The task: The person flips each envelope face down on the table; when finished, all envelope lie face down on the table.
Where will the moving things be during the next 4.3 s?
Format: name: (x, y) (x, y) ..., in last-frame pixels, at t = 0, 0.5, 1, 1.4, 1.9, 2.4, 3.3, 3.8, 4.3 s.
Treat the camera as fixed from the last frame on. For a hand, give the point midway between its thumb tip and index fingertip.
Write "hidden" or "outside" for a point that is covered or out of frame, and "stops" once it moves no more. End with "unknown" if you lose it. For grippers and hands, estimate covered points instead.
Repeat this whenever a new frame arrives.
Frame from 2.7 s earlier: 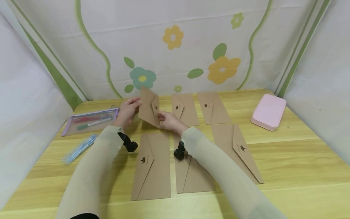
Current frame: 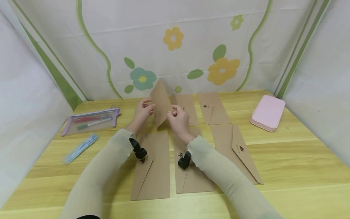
brown paper envelope: (161, 103) (158, 104) (157, 107) (156, 111) (155, 112) stops
left hand: (152, 102) (142, 107) (143, 110) (142, 111) (142, 113) (140, 114) (156, 108) (170, 109) (175, 114)
right hand: (169, 109) (169, 112) (170, 114) (167, 118) (164, 121) (163, 123) (179, 111) (194, 111) (197, 117)

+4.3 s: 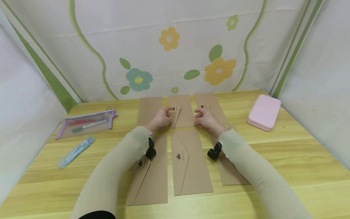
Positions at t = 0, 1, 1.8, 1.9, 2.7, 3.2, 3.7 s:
brown paper envelope: (182, 111) (181, 111) (179, 109) (178, 108) (172, 104) (175, 104) (176, 104)
left hand: (172, 114) (173, 116) (171, 110) (170, 108) (170, 99) (177, 98) (178, 98)
right hand: (194, 117) (194, 120) (191, 121) (190, 120) (178, 120) (179, 118) (182, 108)

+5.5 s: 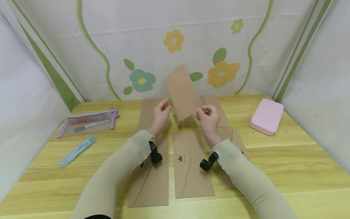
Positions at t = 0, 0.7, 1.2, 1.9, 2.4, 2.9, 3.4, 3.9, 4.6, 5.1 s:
brown paper envelope: (184, 93) (184, 97) (183, 108) (184, 112) stops
left hand: (170, 103) (173, 106) (172, 113) (173, 118) (172, 115) (184, 112) (195, 110) (202, 113) (205, 118) (204, 114)
right hand: (200, 110) (199, 114) (197, 119) (195, 124) (197, 123) (207, 115) (226, 114) (231, 116) (229, 118) (228, 118)

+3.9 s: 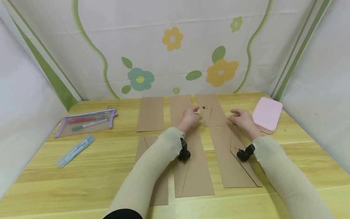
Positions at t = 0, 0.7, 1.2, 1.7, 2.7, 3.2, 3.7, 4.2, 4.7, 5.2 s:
brown paper envelope: (211, 110) (211, 110) (211, 110) (211, 107) (202, 103) (204, 103) (205, 102) (206, 101) (208, 100) (212, 95)
left hand: (201, 112) (204, 117) (204, 113) (207, 108) (206, 101) (210, 100) (213, 99) (215, 100) (213, 104) (204, 107)
right hand: (230, 115) (228, 117) (227, 117) (225, 117) (209, 118) (212, 111) (213, 110) (217, 111) (226, 109) (233, 110)

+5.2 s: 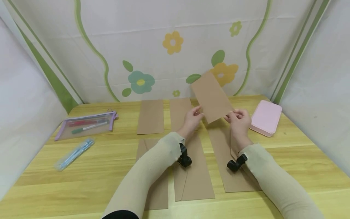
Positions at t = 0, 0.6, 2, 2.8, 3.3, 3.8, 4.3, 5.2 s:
brown paper envelope: (212, 97) (213, 101) (212, 113) stops
left hand: (204, 109) (204, 113) (203, 120) (199, 117) (183, 126) (153, 137) (134, 146) (134, 150)
right hand: (233, 112) (231, 116) (229, 124) (222, 121) (205, 128) (185, 144) (171, 159) (165, 161)

